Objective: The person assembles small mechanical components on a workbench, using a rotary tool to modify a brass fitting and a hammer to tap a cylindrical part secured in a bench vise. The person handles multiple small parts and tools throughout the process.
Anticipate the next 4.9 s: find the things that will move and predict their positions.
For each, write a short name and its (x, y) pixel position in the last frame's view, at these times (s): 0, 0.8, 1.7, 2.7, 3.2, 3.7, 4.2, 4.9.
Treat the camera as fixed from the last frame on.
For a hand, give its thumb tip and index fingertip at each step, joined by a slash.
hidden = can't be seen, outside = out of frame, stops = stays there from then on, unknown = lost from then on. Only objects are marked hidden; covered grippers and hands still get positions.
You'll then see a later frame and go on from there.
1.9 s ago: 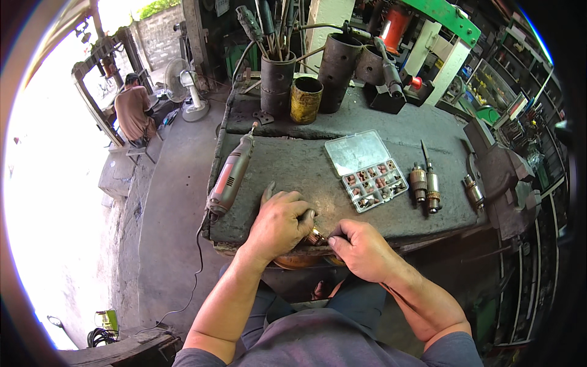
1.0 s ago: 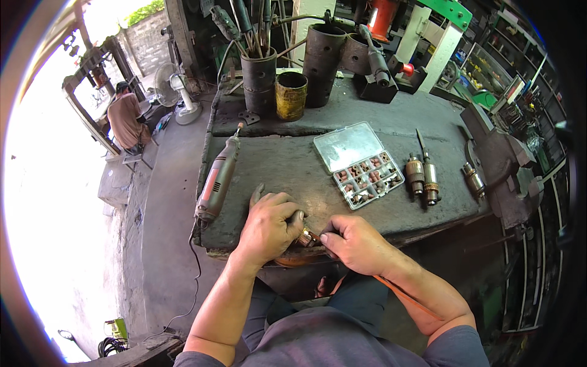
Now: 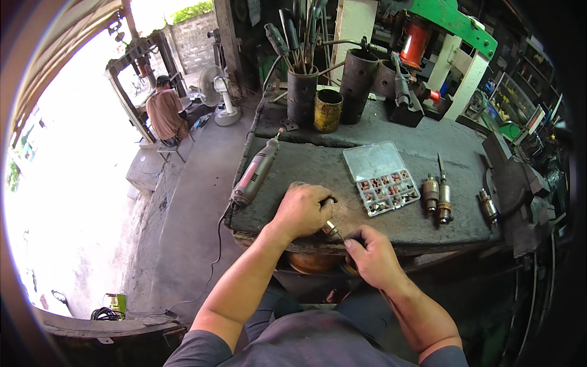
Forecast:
orange hacksaw blade: (344, 240) (388, 286) stops
left hand: (330, 205)/(332, 199) (329, 207)/(331, 204) (326, 208)/(329, 206) (325, 209)/(328, 207) stops

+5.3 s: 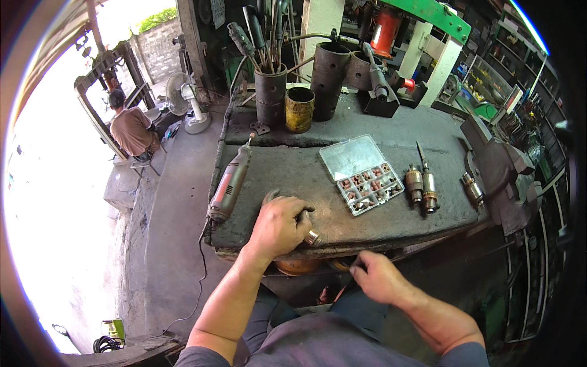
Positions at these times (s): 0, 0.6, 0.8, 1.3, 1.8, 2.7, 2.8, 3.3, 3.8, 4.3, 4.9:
motor armature with copper commutator: (310, 236) (320, 232) (322, 232) (315, 235) (312, 233) (316, 236) stops
orange hacksaw blade: (343, 290) hidden hidden hidden (345, 292) (379, 288) (379, 288) (381, 289) (387, 288) (383, 290) (325, 243)
right hand: (351, 269)/(356, 269) (359, 305)/(361, 308) (359, 299)/(364, 303) (358, 302)/(358, 306) (349, 298)/(352, 297) (330, 242)/(329, 246) (328, 243)/(329, 247) (327, 240)/(327, 243) (332, 245)/(333, 249) (327, 241)/(328, 245) (331, 248)/(332, 250)

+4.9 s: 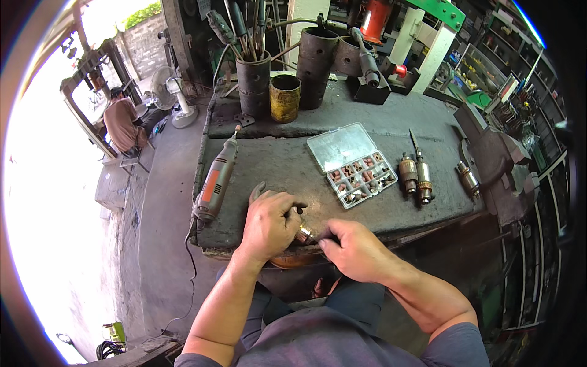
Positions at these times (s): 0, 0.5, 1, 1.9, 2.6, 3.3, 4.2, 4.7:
motor armature with copper commutator: (302, 233) (301, 234) (302, 235) (290, 225) (342, 261) (378, 121) (371, 115) (371, 115)
orange hacksaw blade: (316, 239) (376, 283) (378, 282) (359, 290) hidden hidden (361, 304) (344, 278)
left hand: (293, 211)/(300, 204) (291, 214)/(298, 206) (294, 214)/(300, 207) (295, 223)/(295, 202) (315, 273)/(343, 230) (371, 130)/(386, 116) (348, 191)/(358, 171) (332, 294)/(335, 279)
right hand: (322, 244)/(324, 245) (316, 239)/(316, 242) (316, 238)/(316, 240) (358, 291)/(358, 289) (355, 290)/(356, 291) (353, 289)/(352, 292) (354, 290)/(353, 293) (351, 281)/(352, 270)

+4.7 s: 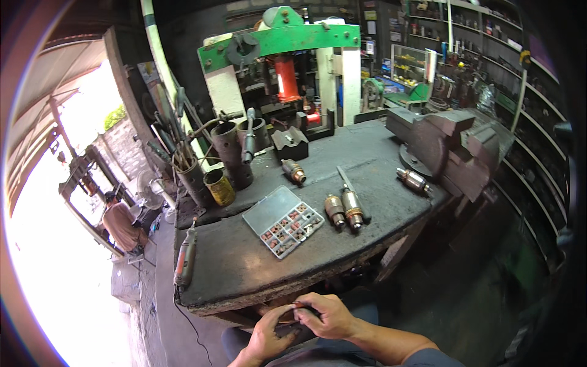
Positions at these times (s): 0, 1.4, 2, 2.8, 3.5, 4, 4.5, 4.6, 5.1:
motor armature with copper commutator: (293, 172) (293, 172) (293, 172) (293, 172) (293, 172) (290, 178) (318, 200) (334, 235) (484, 228)
orange hacksaw blade: (293, 312) (216, 240) (216, 250) stops
long silver motor armature: (352, 208) (352, 208) (353, 202) (355, 202) (253, 263) stops
left hand: (295, 329)/(292, 315) (222, 272)/(213, 254) (227, 321)/(224, 315) (227, 343)/(223, 336) (229, 343)/(224, 335) (234, 355)/(228, 349) outside outside (382, 362)/(365, 361)
right hand: (297, 313)/(294, 304) (320, 320)/(318, 306) (351, 204)/(363, 201) (357, 211)/(359, 193) (265, 246)/(280, 221) (285, 192)/(300, 180) (320, 212)/(319, 219) (340, 244)/(334, 245) (494, 237)/(465, 225)

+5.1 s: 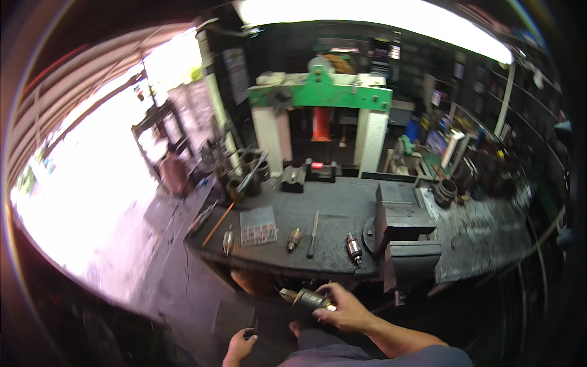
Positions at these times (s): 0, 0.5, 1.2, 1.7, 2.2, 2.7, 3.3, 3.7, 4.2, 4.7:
motor armature with copper commutator: (310, 301) (441, 246) (428, 236) stops
steel vise handle: hidden hidden (367, 314) (367, 316) (407, 308) (358, 300) (382, 317) (345, 304) (343, 304) (427, 299)
left hand: (255, 337)/(251, 330) outside (359, 309)/(372, 309) (370, 315)/(368, 311) (414, 307)/(409, 305) (389, 309)/(366, 294) (367, 318)/(378, 313) (351, 311)/(350, 299) (359, 307)/(350, 294) (447, 289)/(443, 287)
right hand: (314, 313)/(316, 293) (443, 252)/(437, 242) (432, 234)/(426, 238) (429, 234)/(422, 241) (430, 235)/(423, 245) (426, 235)/(420, 247) (428, 235)/(425, 247) (427, 235)/(420, 246) (425, 235)/(420, 247) (421, 237)/(419, 250)

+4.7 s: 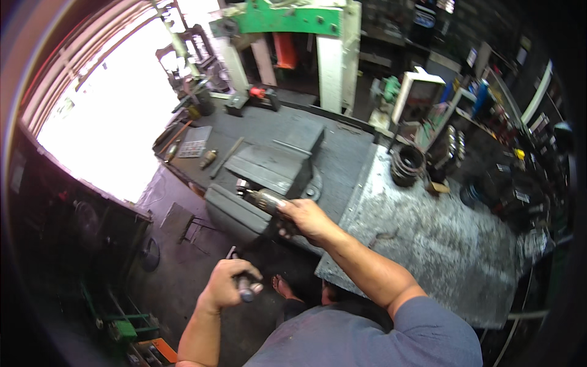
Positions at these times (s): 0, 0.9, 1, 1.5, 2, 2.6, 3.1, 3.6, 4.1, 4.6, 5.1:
steel vise handle: (240, 275) (233, 255) stops
dark sandpaper strip: (382, 238) (369, 243) (345, 248) (293, 219) (294, 212) (296, 212) (289, 219) (301, 206) (299, 223) (298, 212) (290, 220)
left hand: (262, 285)/(258, 278) (311, 280)/(305, 266) (329, 271)/(321, 253) (293, 246)/(299, 252) (297, 230)/(308, 237) (287, 231)/(298, 240) (288, 231)/(298, 241) (303, 230)/(315, 231) (304, 235)/(311, 236) (292, 232)/(300, 233) (294, 232)/(301, 235)
right hand: (278, 201)/(276, 216) (376, 234)/(381, 226) (356, 240)/(358, 229) (310, 195)/(313, 195) (302, 196)/(314, 202) (299, 195)/(309, 203) (294, 205)/(304, 209) (307, 190)/(318, 191) (300, 210)/(310, 207) (300, 201)/(312, 206) (295, 209)/(307, 211)

